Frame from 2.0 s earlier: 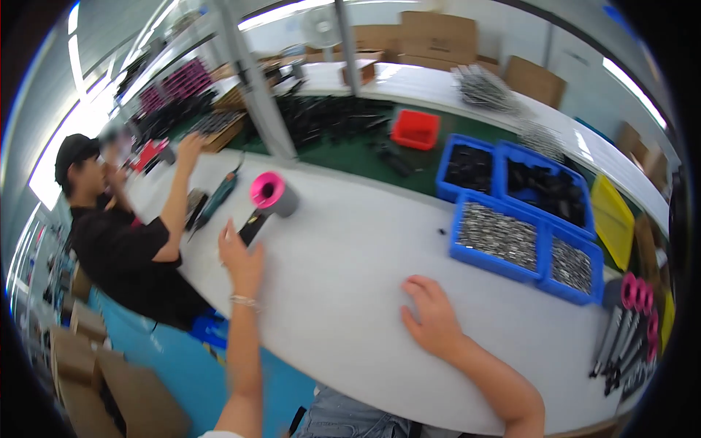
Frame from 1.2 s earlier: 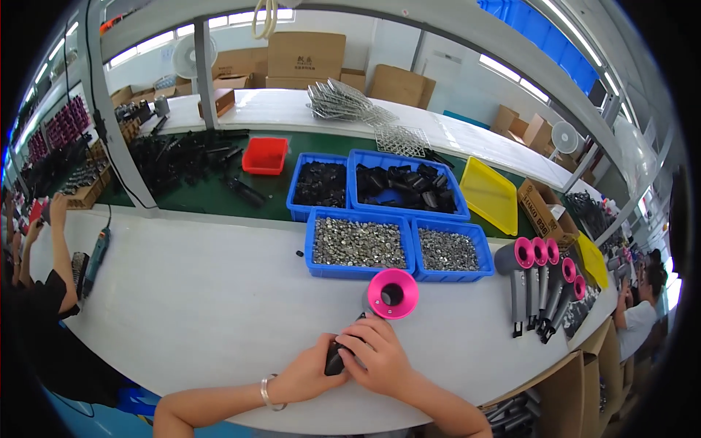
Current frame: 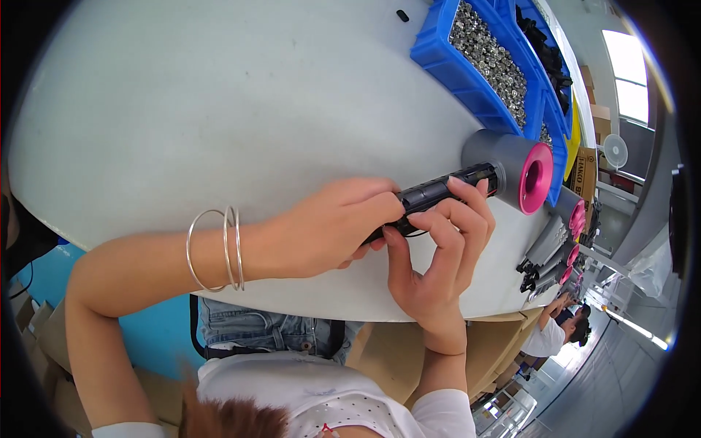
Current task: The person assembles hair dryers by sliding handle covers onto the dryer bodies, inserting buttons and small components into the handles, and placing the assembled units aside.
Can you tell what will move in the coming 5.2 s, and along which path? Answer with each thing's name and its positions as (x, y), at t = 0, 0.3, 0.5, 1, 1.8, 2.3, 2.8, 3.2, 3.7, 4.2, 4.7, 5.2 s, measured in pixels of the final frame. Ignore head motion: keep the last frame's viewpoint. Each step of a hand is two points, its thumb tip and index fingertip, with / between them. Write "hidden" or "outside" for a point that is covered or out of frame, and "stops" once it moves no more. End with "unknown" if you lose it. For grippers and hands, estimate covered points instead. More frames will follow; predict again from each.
gray and pink hair dryer: (476, 181) (477, 182) (481, 178) (476, 176) (472, 178) (452, 161) (459, 161) (565, 182) (570, 27) (562, 84) (470, 219) (475, 241)
gray handle cover: hidden hidden hidden hidden hidden hidden hidden (513, 344) (461, 281) (465, 224) (391, 304) (413, 278)
left hand: (393, 207)/(388, 232) (393, 211)/(399, 222) (391, 210)/(384, 232) (402, 208)/(388, 211) (373, 232)/(395, 191) (371, 193)/(379, 165) (401, 240)/(407, 177) (496, 319)/(498, 227) (565, 192)/(549, 121) (530, 204)/(528, 141) unknown
right hand: (396, 222)/(417, 215) (393, 227)/(407, 221) (398, 227)/(403, 215) (404, 222)/(410, 224) (392, 218)/(408, 218) (520, 297)/(537, 301) (442, 302)/(443, 299) (504, 350)/(508, 344) (449, 291)/(472, 273) (449, 201)/(469, 189) (344, 314)/(357, 266) (376, 271)/(429, 248)

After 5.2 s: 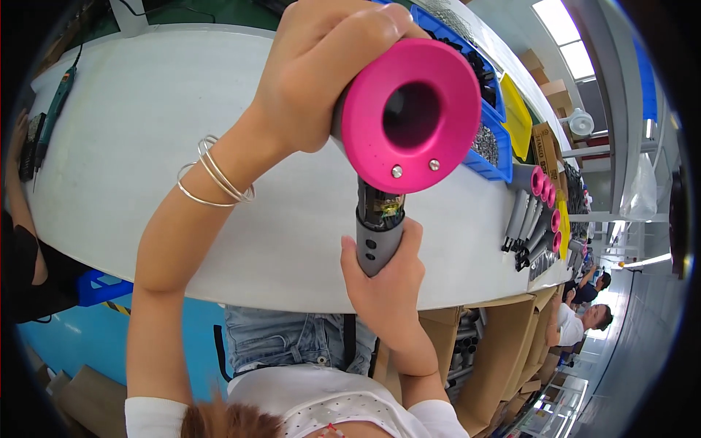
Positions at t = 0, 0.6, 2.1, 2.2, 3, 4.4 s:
gray and pink hair dryer: (381, 195) (376, 166) (354, 165) (354, 165) (367, 170) (353, 166)
gray handle cover: (377, 252) (361, 249) (328, 248) (327, 248) (339, 251) (331, 253)
left hand: (437, 29)/(439, 50) (369, 174)/(377, 162) (345, 176)/(353, 171) (344, 175)/(354, 172) (377, 192)/(368, 176) (357, 188)/(357, 173)
right hand: (350, 254)/(381, 228) (335, 251)/(355, 214) (361, 198)/(364, 192) (362, 194)/(368, 188) (416, 43)/(416, 38) (365, 188)/(368, 166)

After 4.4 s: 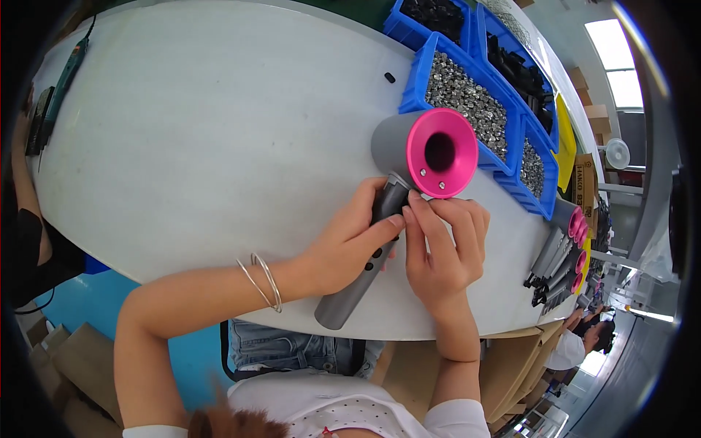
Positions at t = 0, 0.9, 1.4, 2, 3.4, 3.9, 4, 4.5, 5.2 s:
gray and pink hair dryer: (396, 186) (352, 293) (346, 254) (332, 198) (333, 197) (335, 229) (340, 233) (344, 222) (356, 219)
gray handle cover: (356, 281) (370, 322) (355, 291) (329, 253) (327, 252) (344, 273) (349, 276) (362, 268) (372, 266)
silver button: hidden hidden hidden hidden hidden hidden hidden (352, 230) (366, 226)
left hand: (398, 215)/(399, 193) (260, 222)/(365, 169) (342, 157)/(373, 166) (349, 92)/(356, 127) (354, 104)/(365, 108) (336, 118)/(350, 144) (331, 121)/(356, 147) (324, 116)/(352, 139) (339, 113)/(363, 134)
right hand: (408, 215)/(416, 195) (338, 330)/(334, 271) (330, 298)/(339, 252) (481, 86)/(484, 90) (364, 242)/(343, 217) (353, 229)/(332, 225) (352, 230)/(331, 222) (419, 203)/(409, 187) (533, 151)/(535, 148)

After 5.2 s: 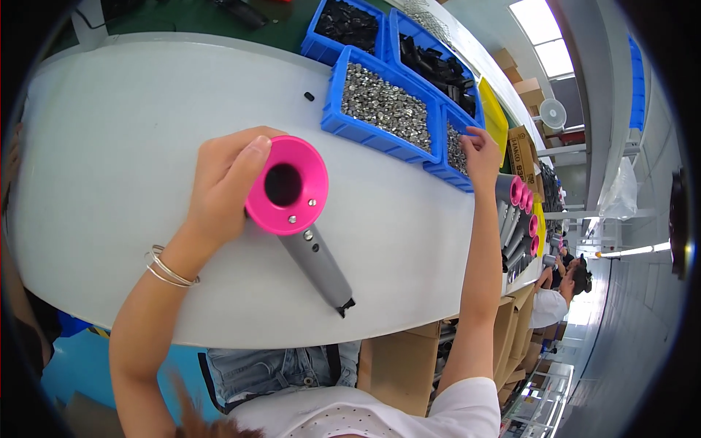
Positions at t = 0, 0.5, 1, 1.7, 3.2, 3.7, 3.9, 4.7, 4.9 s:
gray and pink hair dryer: (298, 230) (279, 238) (260, 232) (255, 240) (313, 264) (322, 281) (322, 271) (506, 258) (527, 280)
gray handle cover: (321, 268) (327, 263) (324, 262) (321, 268) (324, 273) (330, 282) (323, 269) (475, 271) (509, 283)
silver button: (308, 234) (313, 241) hidden hidden (297, 258) (301, 280) (297, 264) hidden hidden
small silver button: hidden (379, 220) (367, 224) (340, 246) hidden hidden hidden hidden hidden
left hand: (267, 140)/(291, 154) (265, 158)/(285, 165) (273, 172)/(286, 149) (260, 180)/(277, 140) (234, 168)/(269, 188) (241, 225)/(275, 201) (244, 201)/(276, 190) (250, 138)/(267, 143) (259, 147)/(263, 152)
right hand: (461, 137)/(463, 134) (385, 226)/(373, 216) (369, 233)/(362, 215) (337, 253)/(340, 242) (305, 273)/(294, 238) (303, 287)/(301, 248) (306, 275)/(305, 239) (496, 265)/(486, 255) (521, 278)/(514, 274)

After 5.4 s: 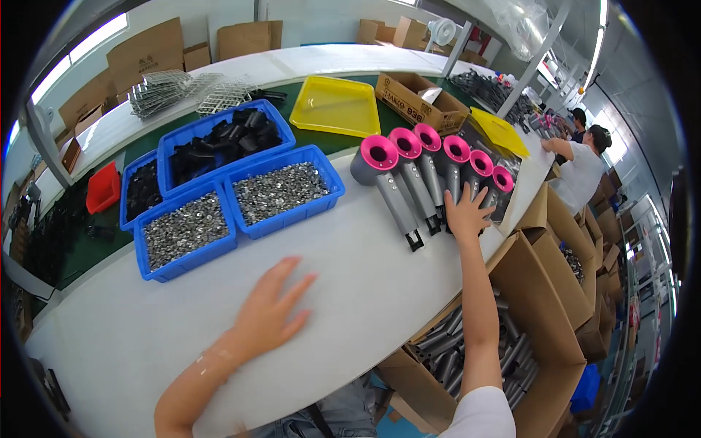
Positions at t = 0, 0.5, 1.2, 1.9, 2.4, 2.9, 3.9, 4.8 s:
gray and pink hair dryer: (494, 194) (502, 162) (489, 158) hidden hidden hidden hidden hidden
gray and pink hair dryer: (386, 183) (386, 183) (393, 178) (411, 156) hidden hidden hidden hidden
gray and pink hair dryer: (409, 168) (409, 168) (414, 168) (434, 150) hidden hidden hidden hidden
gray and pink hair dryer: (426, 162) (426, 162) (431, 162) (448, 145) hidden hidden hidden hidden
gray and pink hair dryer: (452, 171) (470, 146) (460, 144) hidden hidden hidden hidden hidden
gray and pink hair dryer: (472, 183) (487, 155) (476, 153) hidden hidden hidden hidden hidden
left hand: (299, 312)/(305, 275) (362, 289)/(360, 246) (364, 293)/(364, 248) (353, 303)/(346, 263) (241, 363)/(231, 338) (94, 315)/(98, 340) (120, 298)/(113, 316) (65, 309)/(65, 334)
right hand: (447, 190)/(469, 182) (473, 167)/(482, 166) (403, 216)/(417, 196) (432, 180)/(450, 169) unknown

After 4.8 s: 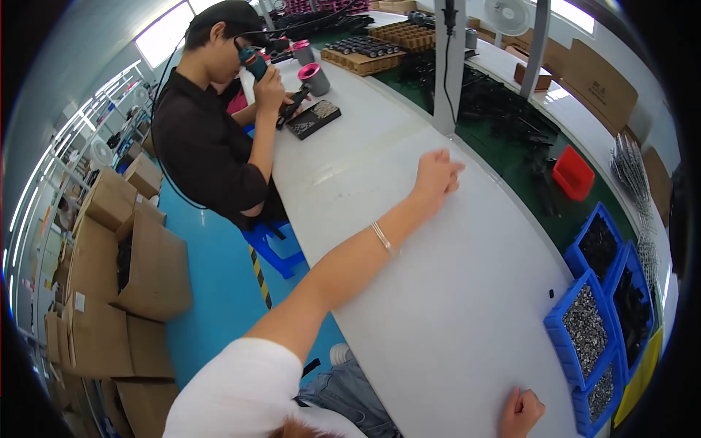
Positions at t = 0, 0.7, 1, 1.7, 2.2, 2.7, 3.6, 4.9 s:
gray and pink hair dryer: (305, 91) (305, 91) (305, 91) (305, 91) (305, 91) (305, 91) (531, 390) (545, 401)
left hand: (466, 168)/(435, 167) (443, 145)/(415, 150) (448, 156)/(422, 158) (437, 139)/(426, 146) (475, 172)/(462, 174) (409, 188)/(407, 169) (477, 411)/(512, 383) (486, 385)/(485, 399)
right hand: (515, 389)/(517, 410) (515, 384)/(513, 402) (511, 385)/(509, 402) (511, 383)/(515, 395) (516, 384)/(515, 402) (510, 382)/(512, 400) (493, 395)/(503, 383) (480, 396)/(492, 389)

